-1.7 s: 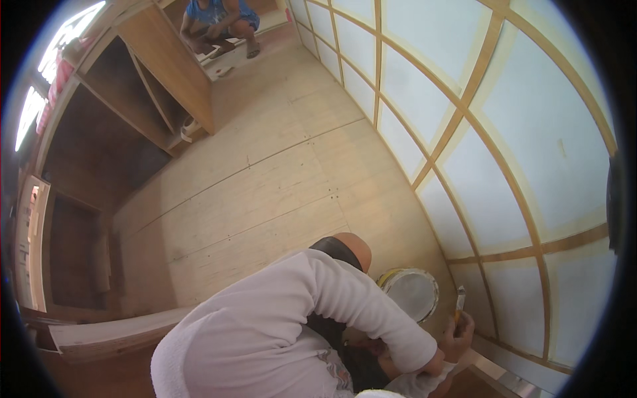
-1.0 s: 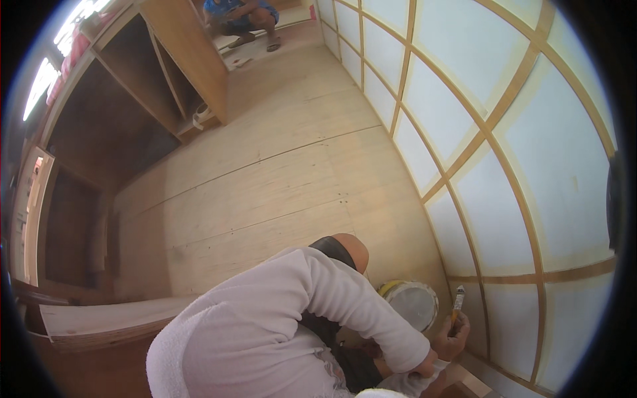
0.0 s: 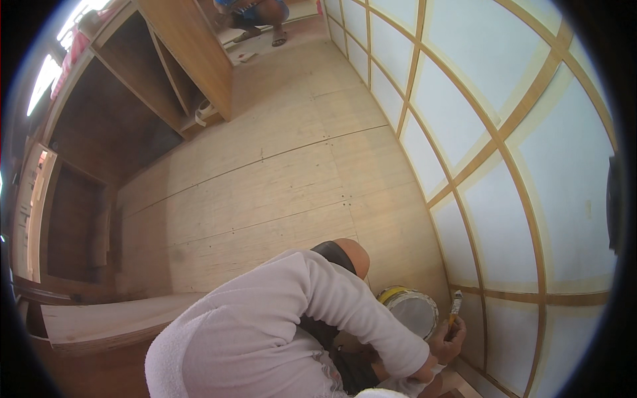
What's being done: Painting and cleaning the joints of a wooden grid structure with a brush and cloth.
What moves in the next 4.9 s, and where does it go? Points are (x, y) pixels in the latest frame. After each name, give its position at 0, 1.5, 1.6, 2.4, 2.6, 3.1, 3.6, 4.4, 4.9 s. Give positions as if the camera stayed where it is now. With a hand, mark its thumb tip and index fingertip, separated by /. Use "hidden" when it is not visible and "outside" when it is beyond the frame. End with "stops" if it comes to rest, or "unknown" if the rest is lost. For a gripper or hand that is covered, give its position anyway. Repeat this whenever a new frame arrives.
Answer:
yellow-handled paintbrush: (453, 315) (451, 310) (451, 310) (445, 324) (421, 330) (399, 308) (398, 307) (416, 331) (400, 315)
left hand: (420, 342)/(427, 340) (440, 319)/(448, 315) (430, 330)/(436, 326) (392, 313)/(400, 311) (326, 366)/(331, 366) (325, 347)/(348, 352) (335, 361)/(358, 357) (348, 368)/(362, 366) (351, 359)/(354, 357)
right hand: (447, 325)/(456, 318) (445, 319)/(455, 313) (445, 319)/(456, 313) (440, 331)/(451, 323) (422, 342)/(428, 333) (398, 318)/(399, 312) (398, 320)/(398, 313) (420, 340)/(419, 332) (402, 324)/(402, 323)

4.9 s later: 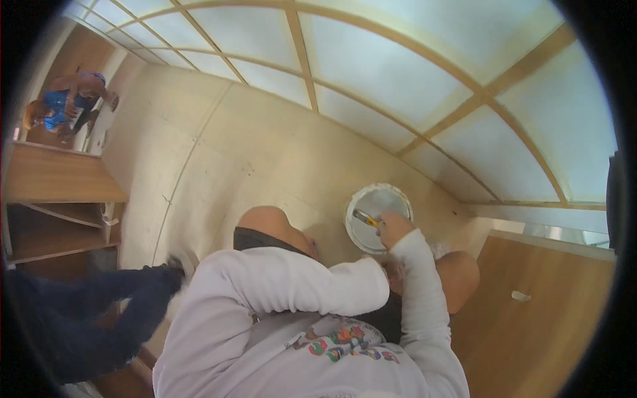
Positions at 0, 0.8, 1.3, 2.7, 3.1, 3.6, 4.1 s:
yellow-handled paintbrush: (370, 221) (396, 180) (336, 13) (319, 10) outside outside outside
left hand: (361, 294)/(364, 289) (364, 284)/(367, 283) (373, 267)/(378, 262) (366, 264)/(376, 257) stops
right hand: (379, 227)/(379, 225) (394, 195)/(402, 185) (350, 23)/(347, 6) (328, 11)/(328, 4) outside outside outside

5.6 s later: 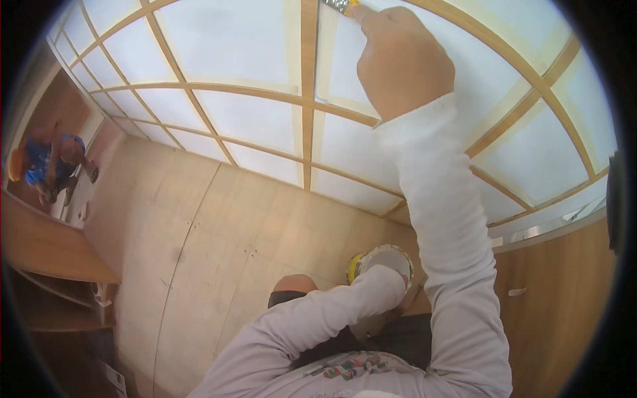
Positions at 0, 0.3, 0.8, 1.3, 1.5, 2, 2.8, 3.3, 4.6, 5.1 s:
yellow-handled paintbrush: (350, 7) (343, 58) (329, 94) (372, 108) (348, 99) (408, 116) (409, 252) (398, 269) (415, 262) (430, 256)
left hand: (389, 296)/(389, 293) (387, 302)/(385, 300) (387, 307)/(393, 300) (385, 307)/(390, 300) (385, 309)/(391, 302) (382, 309)/(389, 303) (385, 323)/(387, 321) (389, 340)/(393, 330) (388, 338)/(403, 320) (386, 339)/(393, 328)
right hand: (372, 47)/(359, 12) (375, 82)/(352, 68) (350, 83)/(340, 84) (385, 91)/(380, 94) (363, 83)/(355, 83) (429, 122)/(420, 116) (419, 260)/(415, 249) (404, 270)/(406, 260) (428, 258)/(423, 255) (440, 254)/(436, 252)

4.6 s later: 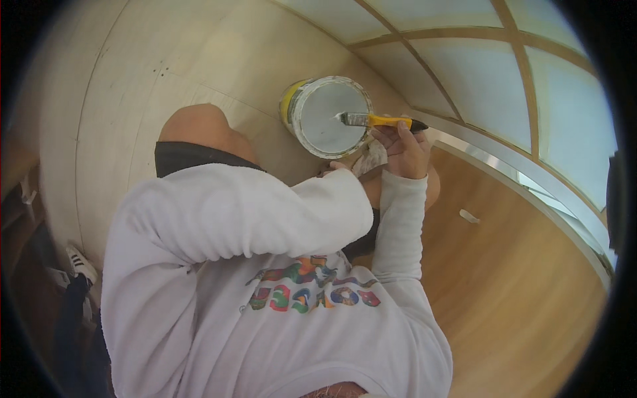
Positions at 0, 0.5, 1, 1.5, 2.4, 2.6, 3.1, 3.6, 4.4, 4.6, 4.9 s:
yellow-handled paintbrush: (381, 120) (404, 122) (394, 126) (405, 120) (583, 76) (576, 62) hidden hidden hidden hidden hidden
left hand: (319, 221)/(345, 198) (316, 219)/(329, 204) (315, 224)/(336, 207) (327, 219)/(336, 209) (312, 210)/(333, 200) (309, 213)/(333, 199) (314, 206)/(333, 197) (316, 214)/(339, 192) (325, 212)/(335, 193) (321, 213)/(338, 192) (318, 201)/(335, 190)
right hand: (401, 123)/(395, 115) (418, 126)/(414, 121) (394, 118)/(406, 122) (414, 133)/(419, 123) unknown

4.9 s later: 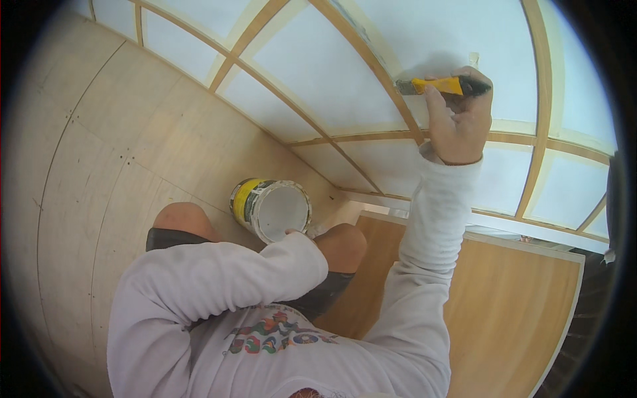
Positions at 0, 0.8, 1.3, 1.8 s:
yellow-handled paintbrush: (442, 87) (435, 76) (453, 127) (444, 111)
right hand: (428, 85)/(451, 68) (422, 75)/(448, 63) (445, 127)/(465, 116) (439, 114)/(450, 96)

